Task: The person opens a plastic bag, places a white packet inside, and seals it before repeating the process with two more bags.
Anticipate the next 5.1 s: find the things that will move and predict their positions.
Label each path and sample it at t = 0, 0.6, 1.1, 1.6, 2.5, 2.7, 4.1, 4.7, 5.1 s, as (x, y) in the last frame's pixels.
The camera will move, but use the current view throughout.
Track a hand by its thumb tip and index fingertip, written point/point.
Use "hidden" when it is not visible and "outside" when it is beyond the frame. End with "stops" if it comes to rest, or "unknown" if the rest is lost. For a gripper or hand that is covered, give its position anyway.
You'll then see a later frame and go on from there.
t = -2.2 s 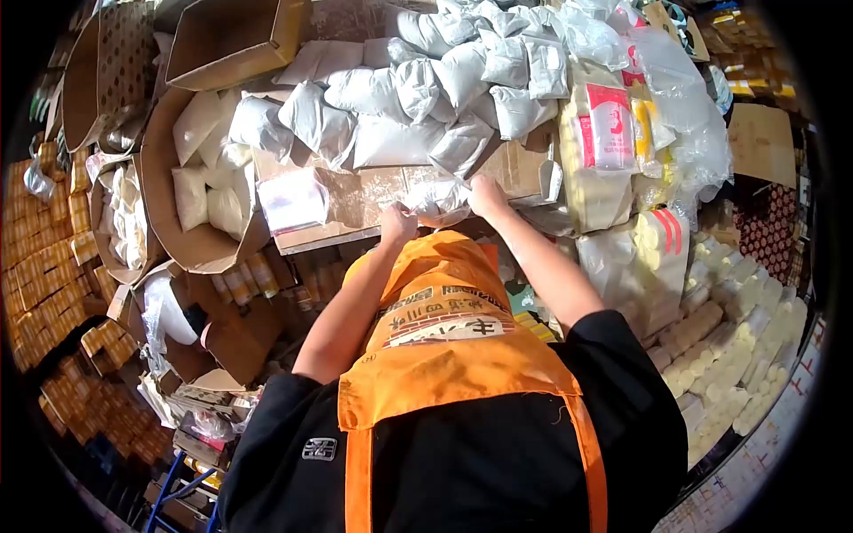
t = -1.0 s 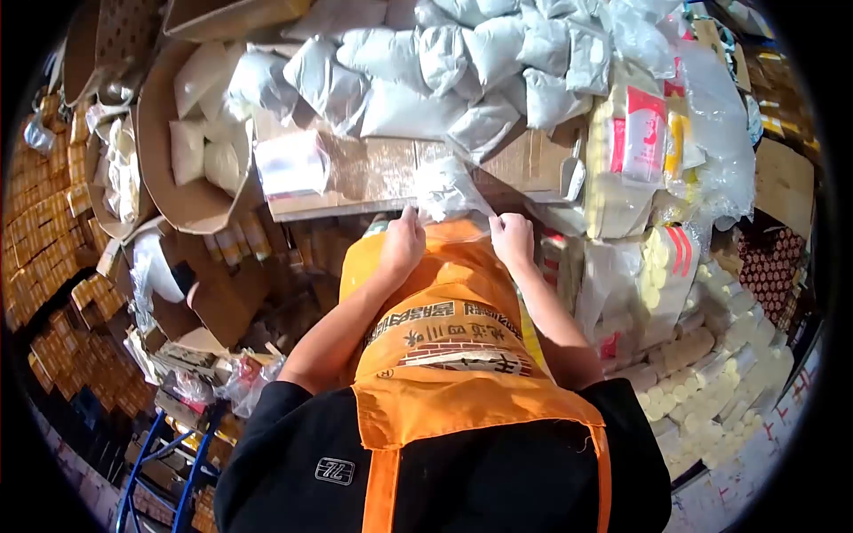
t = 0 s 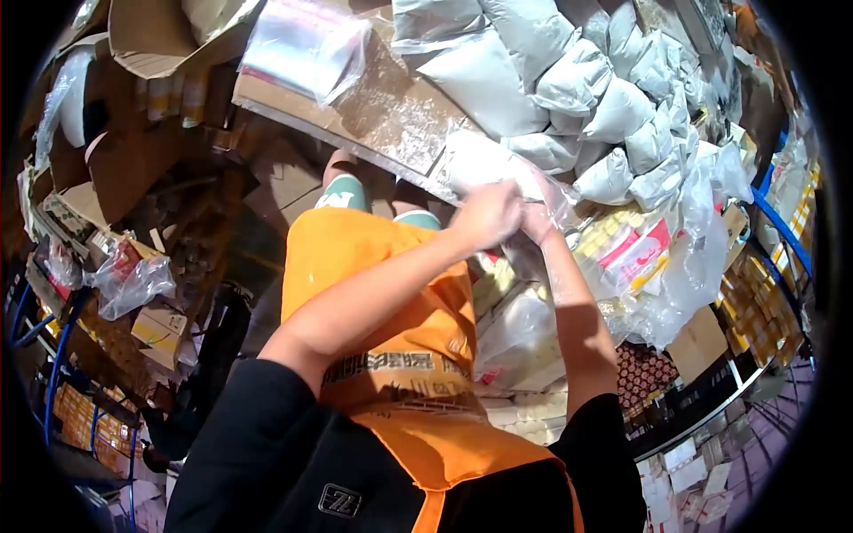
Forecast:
white powder packet: (490, 169) (482, 170) (480, 180) (472, 166) (445, 163) (458, 154) (417, 156) (471, 139) (476, 136)
clear zip bag with red seal: (513, 183) (492, 177) (488, 184) (479, 172) (452, 173) (464, 164) (422, 176) (484, 164) (499, 151)
left hand: (520, 201)/(514, 198) (469, 111)/(455, 126) (462, 129)/(448, 134) (457, 134)/(461, 128) (480, 216)/(468, 221) (483, 224)/(472, 224) (401, 236)/(397, 220) (426, 176)/(440, 137) (477, 199)/(521, 159)
right hand: (503, 193)/(513, 163) (507, 196)/(508, 181) (509, 183)/(493, 175) (496, 180)/(483, 172) (459, 194)/(461, 183) (473, 174)/(476, 157) (468, 202)/(455, 201) (519, 200)/(522, 185) (487, 159)/(483, 159)

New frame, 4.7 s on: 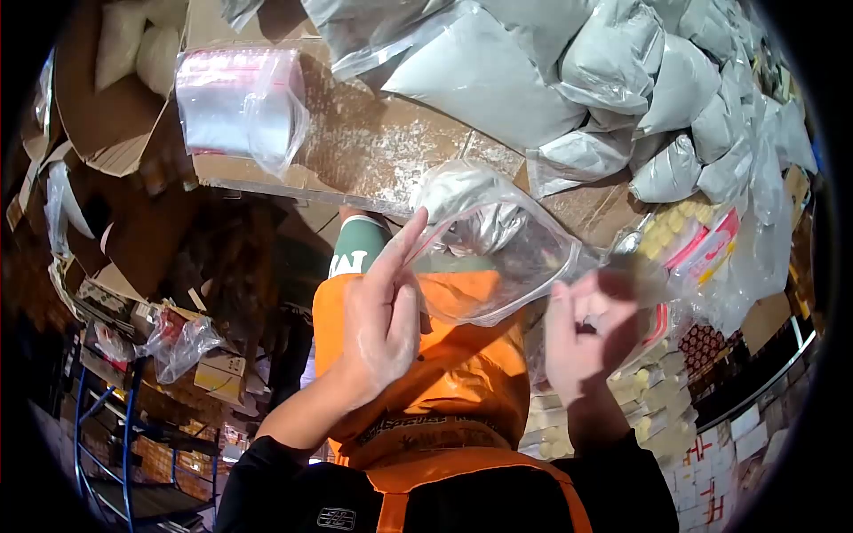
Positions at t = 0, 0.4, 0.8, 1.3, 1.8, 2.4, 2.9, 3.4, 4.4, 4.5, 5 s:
white powder packet: (467, 207) (465, 221) (425, 193) (421, 205) (406, 194) (412, 181) (437, 210) (467, 208) (545, 204) (541, 199) (538, 198)
clear zip bag with red seal: (490, 247) (507, 238) (461, 218) (454, 224) (441, 215) (445, 205) (468, 240) (484, 233) (541, 231) (530, 224) (536, 218)
left hand: (405, 288)/(417, 217) (477, 326)/(541, 267) (437, 314)/(471, 240) (443, 320)/(469, 261) (457, 326)/(470, 256) (461, 322)/(477, 249) (455, 327)/(461, 276) (430, 281)/(443, 234) (489, 271)/(523, 164) (498, 252)/(533, 195) (468, 205)/(469, 161)
right hand: (550, 286)/(554, 265) (491, 247)/(487, 243) (460, 251)/(478, 215) (496, 219)/(499, 209) (480, 252)/(482, 208) (454, 218)/(452, 222) (575, 270)/(552, 250) (561, 235)/(562, 230) (570, 283)/(614, 184) (538, 261)/(568, 190) (568, 290)/(560, 218)

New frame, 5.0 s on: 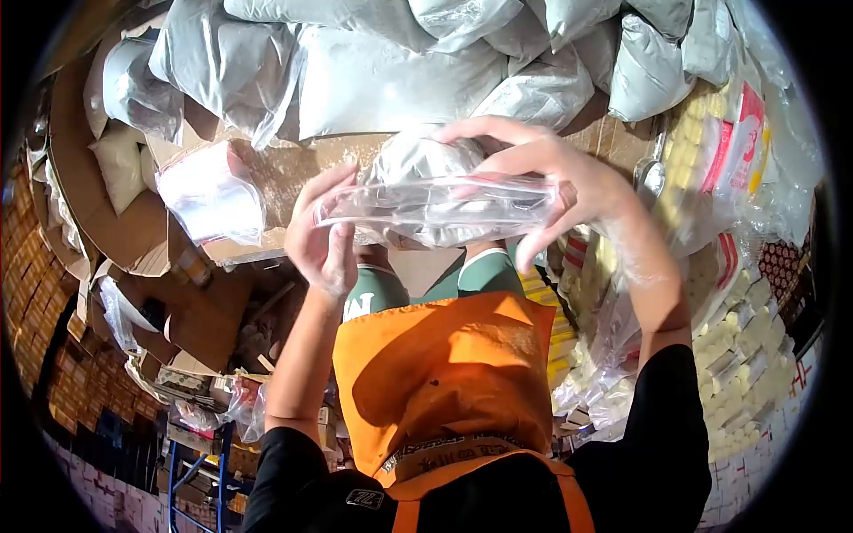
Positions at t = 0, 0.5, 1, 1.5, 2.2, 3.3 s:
white powder packet: (429, 180) (417, 183) (432, 220) (452, 168) (452, 172) (482, 155)
clear zip bag with red seal: (437, 203) (432, 217) (449, 256) (460, 208) (457, 176) (490, 148)
left hand: (346, 222)/(349, 176) (342, 261)/(345, 240) (342, 314)/(347, 314) (450, 249)/(452, 177) (357, 164)/(375, 161) (456, 135)/(463, 88)
right hand: (527, 272)/(466, 189) (530, 233)/(551, 204) (599, 273)/(621, 255) (486, 222)/(478, 177) (539, 143)/(522, 143) (525, 113)/(514, 115)

